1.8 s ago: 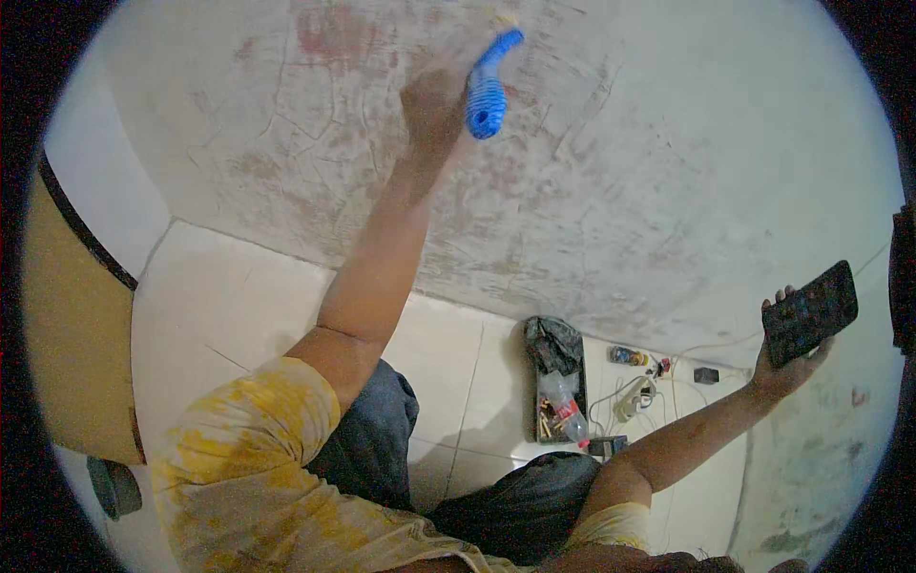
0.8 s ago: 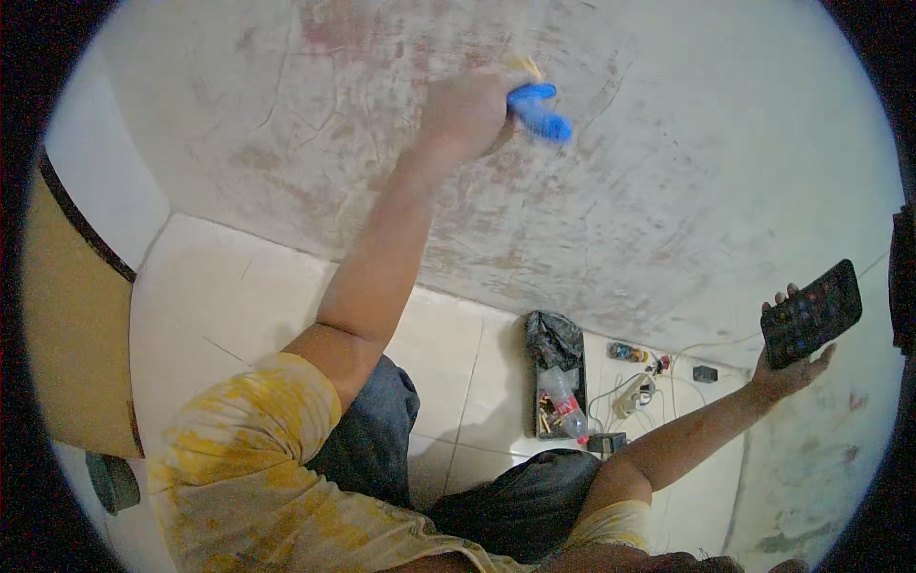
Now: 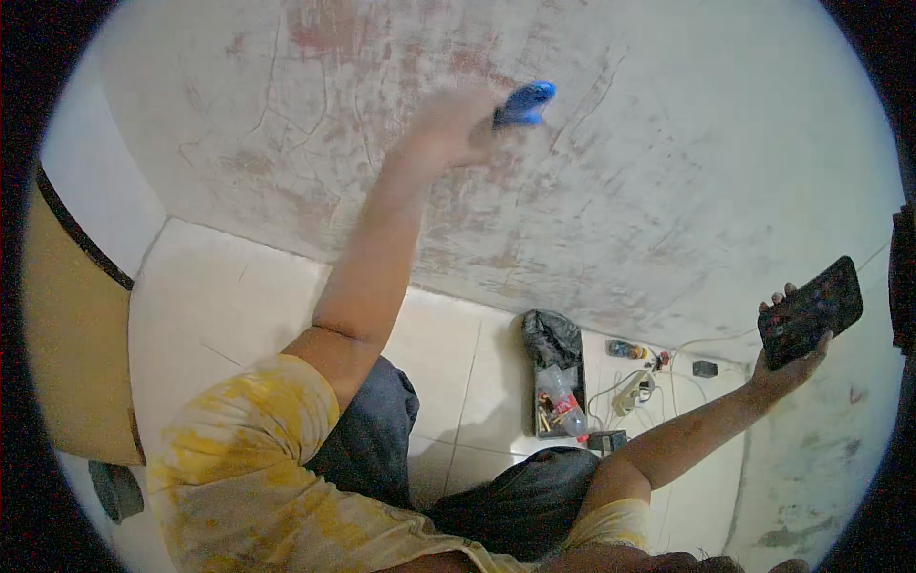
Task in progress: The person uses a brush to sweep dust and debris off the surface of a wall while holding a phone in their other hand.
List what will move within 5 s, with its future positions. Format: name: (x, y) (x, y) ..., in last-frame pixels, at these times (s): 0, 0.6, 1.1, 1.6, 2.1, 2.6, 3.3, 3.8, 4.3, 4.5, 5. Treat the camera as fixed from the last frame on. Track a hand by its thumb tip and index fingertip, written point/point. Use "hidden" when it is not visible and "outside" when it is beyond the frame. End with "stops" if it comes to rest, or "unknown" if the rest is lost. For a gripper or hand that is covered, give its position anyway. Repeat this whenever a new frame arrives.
blue-handled paint brush: (517, 110) (469, 57) (469, 58) (493, 70) (525, 136) (441, 54) (487, 69) (549, 140) (494, 74) (537, 111) (510, 77)
black smartphone: (810, 312) (808, 315) (809, 316) (806, 303) (789, 304) (791, 309) (806, 294) (809, 288) (816, 302) (812, 298) (811, 293)
left hand: (508, 116)/(505, 92) (483, 64)/(477, 44) (473, 65)/(477, 48) (505, 97)/(494, 83) (526, 147)/(515, 119) (467, 53)/(461, 25) (503, 94)/(489, 74) (519, 159)/(533, 143) (494, 71)/(509, 47) (522, 94)/(536, 69) (502, 75)/(505, 61)
right hand: (822, 329)/(810, 286) (826, 334)/(807, 292) (826, 334)/(807, 292) (823, 330)/(807, 278) (813, 307)/(800, 272) (813, 318)/(802, 281) (815, 313)/(802, 280) (819, 309)/(802, 270) (822, 319)/(809, 282) (817, 318)/(803, 279) (812, 306)/(806, 279)

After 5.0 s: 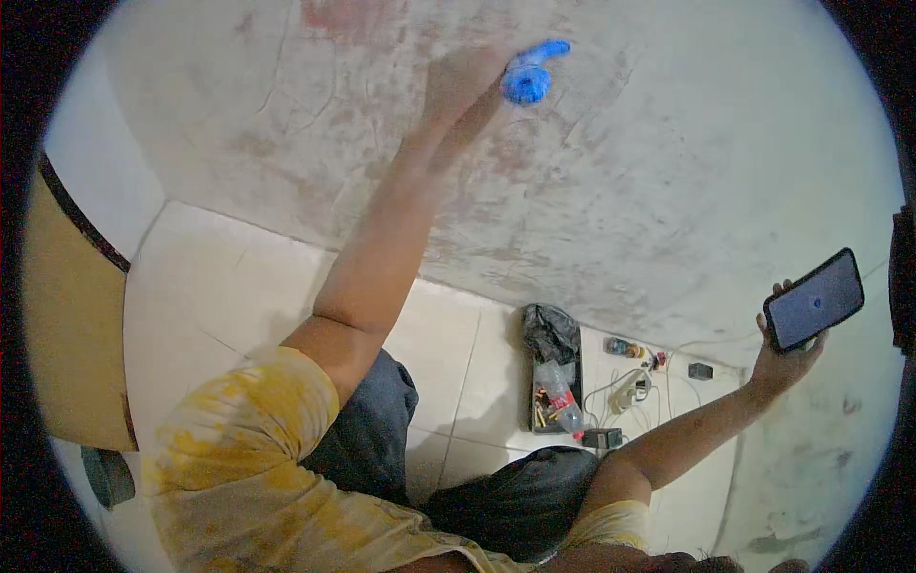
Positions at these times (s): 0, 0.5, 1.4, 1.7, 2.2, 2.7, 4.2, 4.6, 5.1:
blue-handled paint brush: (531, 67) (563, 186) (578, 150) (563, 82) (583, 137) (604, 136) (584, 138) (552, 83) (575, 146)
black smartphone: (814, 301) (822, 302) (826, 313) (821, 310) (834, 321) (836, 319) (806, 315) (801, 325) (794, 323)
left hand: (523, 65)/(527, 51) (541, 193)/(541, 188) (539, 161)/(547, 152) (542, 85)/(554, 67) (553, 142)/(564, 132) (562, 145)/(567, 141) (569, 148)/(570, 129) (539, 99)/(533, 75) (553, 148)/(563, 135)
right hand: (816, 314)/(810, 287) (826, 321)/(817, 288) (829, 329)/(819, 297) (823, 318)/(815, 294) (837, 338)/(829, 303) (833, 336)/(830, 301) (816, 326)/(812, 293) stops

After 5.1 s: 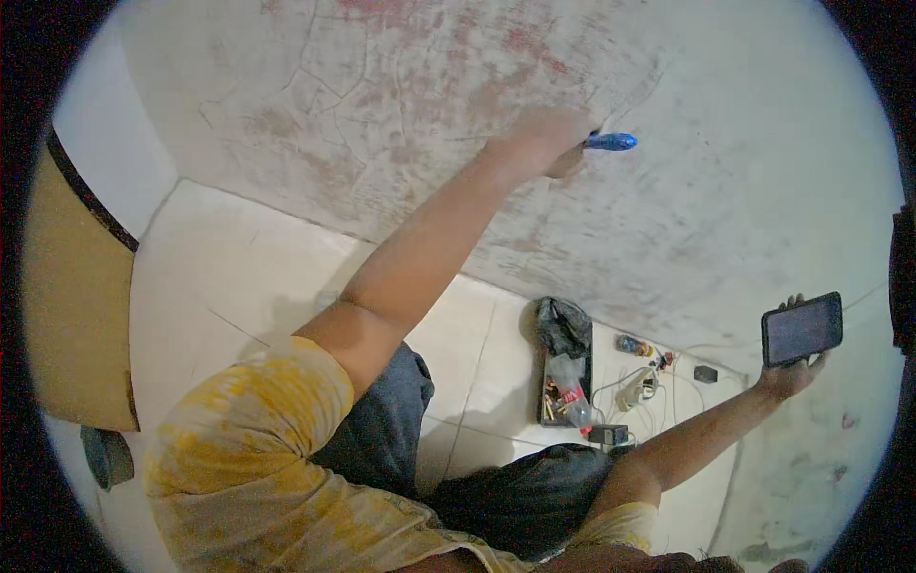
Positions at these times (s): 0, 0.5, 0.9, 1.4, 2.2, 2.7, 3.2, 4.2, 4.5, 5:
blue-handled paint brush: (601, 142) (597, 101) (562, 72) (565, 104) (532, 73) (564, 108) (570, 113) (550, 54) (576, 118) (580, 73)
black smartphone: (801, 329) (800, 339) (783, 372) (682, 487) (671, 490) (671, 494) (670, 493) (789, 350) (797, 337) (808, 319)
left hand: (580, 142)/(589, 130) (593, 104)/(596, 80) (545, 96)/(553, 77) (544, 122)/(553, 97) (532, 100)/(530, 78) (564, 78)/(573, 89) (555, 119)/(553, 98) (555, 74)/(559, 58) (551, 114)/(559, 108) (563, 58)/(584, 43)
right hand: (828, 337)/(815, 302) (837, 349)/(820, 306) (820, 373)/(802, 342) (722, 487)/(699, 456) (717, 494)/(710, 475) (712, 495)/(712, 480) (717, 497)/(713, 482) (816, 373)/(793, 331) unknown

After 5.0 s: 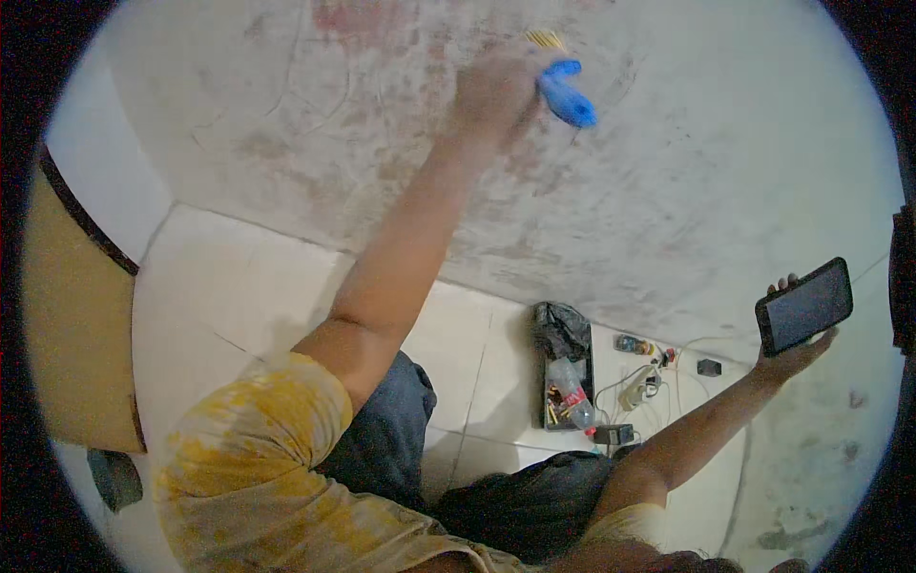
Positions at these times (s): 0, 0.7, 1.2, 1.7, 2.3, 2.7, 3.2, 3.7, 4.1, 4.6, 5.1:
blue-handled paint brush: (558, 83) (574, 104) (541, 73) (555, 163) (582, 142) (547, 84) (584, 195) (448, 28) (422, 194) (321, 40) (380, 142)
black smartphone: (804, 307) (781, 310) (790, 315) (795, 318) (790, 317) (790, 321) (792, 321) (788, 318) stops
left hand: (540, 69)/(560, 52) (548, 104)/(559, 93) (533, 41)/(547, 10) (529, 167)/(538, 158) (544, 136)/(551, 126) (545, 83)/(548, 60) (555, 189)/(553, 180) outside (421, 183)/(438, 168) outside (381, 134)/(395, 115)
right hand: (831, 319)/(808, 277) (816, 323)/(796, 285) (829, 324)/(810, 282) (831, 330)/(816, 285) (830, 330)/(808, 285) (830, 332)/(810, 288) (832, 332)/(812, 286) (819, 322)/(804, 286) (820, 328)/(801, 287) (818, 334)/(800, 289) (816, 326)/(797, 287)

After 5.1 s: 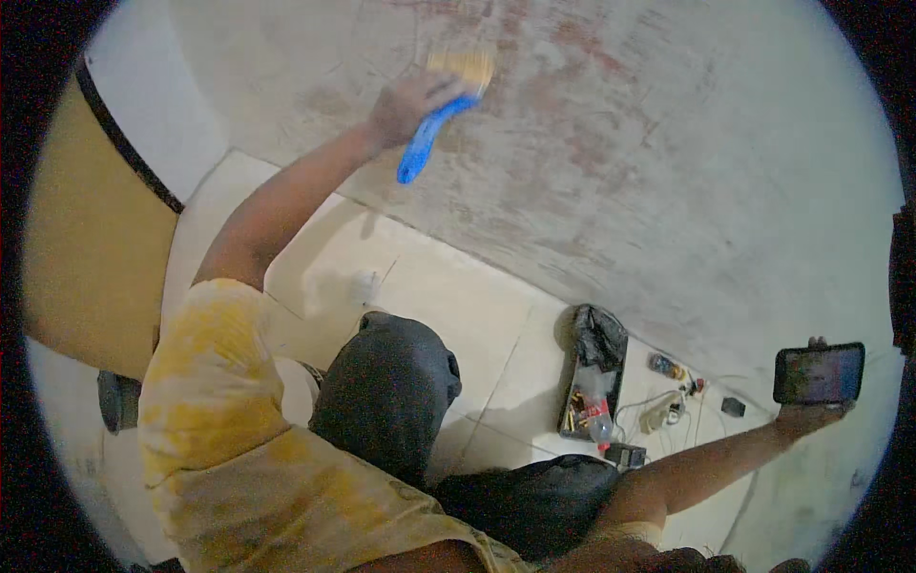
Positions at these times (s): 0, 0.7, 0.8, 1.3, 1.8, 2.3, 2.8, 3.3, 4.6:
blue-handled paint brush: (444, 109) outside (490, 0) (505, 167) (516, 65) (492, 20) (484, 38) (504, 101) (505, 6)
black smartphone: (819, 374) (820, 375) (808, 367) (829, 367) (844, 355) (849, 358) (851, 357) (852, 354) (851, 365)
left hand: (446, 101)/(462, 84) outside outside (506, 147)/(534, 144) (518, 49)/(542, 35) (495, 13)/outside (500, 42)/(523, 28) (510, 79)/(535, 70) outside
right hand: (847, 392)/(838, 345) (846, 386)/(842, 349) (831, 373)/(825, 347) (822, 380)/(830, 348) (836, 375)/(840, 336) (826, 380)/(845, 339) (822, 380)/(849, 339) (824, 379)/(848, 337) (844, 372)/(845, 345)

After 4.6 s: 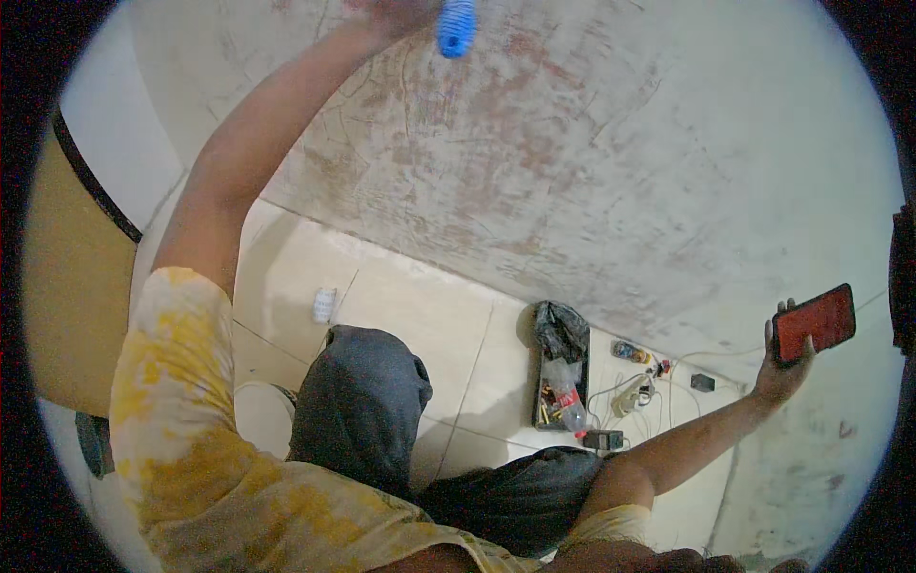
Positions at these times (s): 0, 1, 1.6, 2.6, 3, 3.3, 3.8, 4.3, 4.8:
blue-handled paint brush: (457, 21) (467, 77) (481, 62) (462, 15) (457, 188) (494, 33) (493, 90) (475, 141) outside
left hand: outside (471, 58)/(491, 39) (477, 39)/(499, 21) outside (449, 179)/(470, 175) (490, 45)/(519, 30) (494, 73)/(522, 59) (472, 110)/(501, 103) outside
right hand: (807, 331)/(806, 307) (801, 329)/(799, 305) (785, 320)/(802, 305) (804, 336)/(808, 309) (794, 327)/(810, 307) (801, 333)/(810, 310) (818, 336)/(801, 306) stops

